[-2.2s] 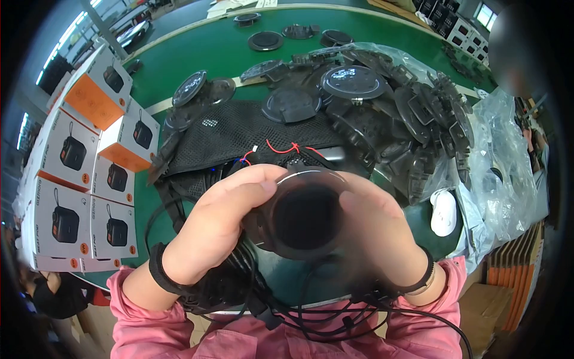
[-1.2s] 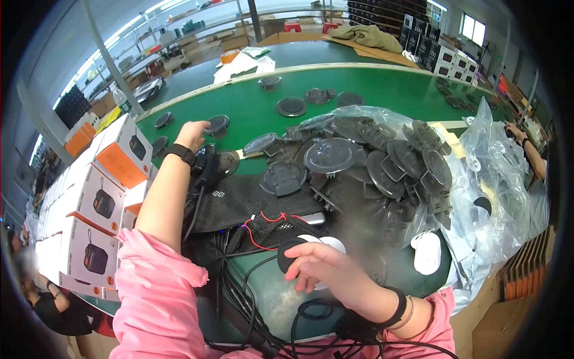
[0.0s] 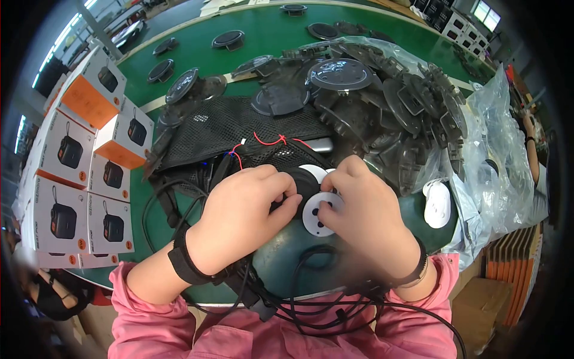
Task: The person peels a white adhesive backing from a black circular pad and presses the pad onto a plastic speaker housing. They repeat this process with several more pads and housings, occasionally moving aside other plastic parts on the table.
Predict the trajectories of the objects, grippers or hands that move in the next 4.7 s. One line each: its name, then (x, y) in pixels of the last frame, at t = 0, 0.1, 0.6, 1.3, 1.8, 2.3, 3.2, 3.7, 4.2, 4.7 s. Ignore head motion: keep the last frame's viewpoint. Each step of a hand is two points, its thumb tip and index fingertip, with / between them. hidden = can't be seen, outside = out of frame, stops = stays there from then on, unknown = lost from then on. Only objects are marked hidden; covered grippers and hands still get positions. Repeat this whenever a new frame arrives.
black circular pad: (321, 215) (322, 219) (322, 170) (311, 165) (314, 165) (313, 169) (307, 190) (315, 184) (322, 191) (303, 160)
white adhesive backing: (321, 215) (322, 219) (324, 171) (312, 163) (315, 166) (316, 180) (325, 190) (448, 202) (439, 203) (439, 203)
left hand: (290, 202)/(286, 196) (290, 200)/(288, 195) (306, 194)/(312, 182) (303, 199)/(306, 190) (300, 197)/(304, 187) (301, 199)/(305, 189) (288, 186)/(292, 179) (284, 173)/(289, 171) (290, 180)/(294, 177) (260, 158)/(273, 165)
right hand: (331, 204)/(332, 188) (332, 205)/(335, 192) (336, 175)/(344, 162) (322, 197)/(321, 185) (322, 192)/(321, 182) (319, 198)/(320, 189) (334, 203)/(339, 199) (460, 217)/(454, 214) (436, 219)/(441, 198) (323, 220)/(309, 198)

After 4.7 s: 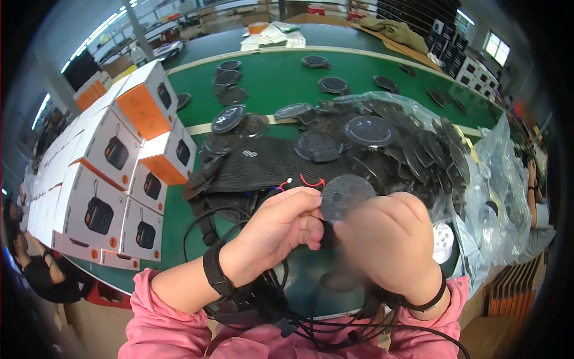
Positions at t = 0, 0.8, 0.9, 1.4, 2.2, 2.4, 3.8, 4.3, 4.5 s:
black circular pad: (347, 199) (338, 244) (343, 242) (345, 241) (360, 242) (359, 235) (345, 235) (342, 253) (344, 249)
round plastic speaker housing: (228, 118) (228, 118) (229, 118) (241, 123) (336, 190) (328, 169) (339, 214) (338, 235) (339, 238)
left hand: (314, 195)/(322, 201) (234, 105)/(222, 108) (234, 116)/(221, 115) (232, 118)/(235, 101) (315, 185)/(315, 152) (310, 186)/(305, 156) (318, 226)/(333, 204) (335, 265)/(344, 228) (335, 261)/(344, 232)
right hand: (358, 243)/(352, 226) (357, 237)/(356, 226) (356, 237)/(356, 226) (356, 237)/(358, 225) (383, 232)/(378, 218) (382, 223)/(378, 211) (369, 245)/(377, 226) (370, 257)/(375, 247) (370, 257)/(375, 246)

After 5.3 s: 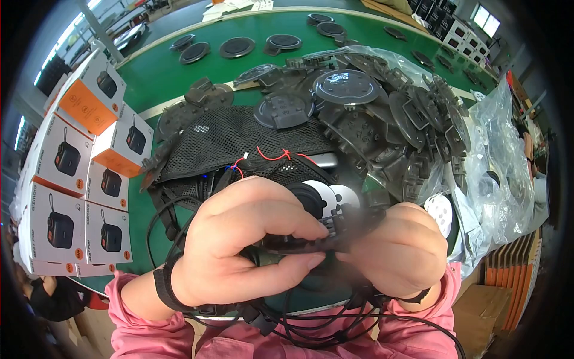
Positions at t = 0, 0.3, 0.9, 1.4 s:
black circular pad: (309, 249) (308, 248) (309, 219) (303, 222)
round plastic speaker housing: (309, 241) (307, 241) (304, 212) (301, 218)
left hand: (302, 262)/(304, 236) (302, 257)/(303, 236) (297, 218)/(297, 202) (277, 197)/(300, 186)
right hand: (351, 256)/(353, 245) (350, 252)/(349, 245) (331, 219)/(338, 206) (332, 216)/(339, 202)

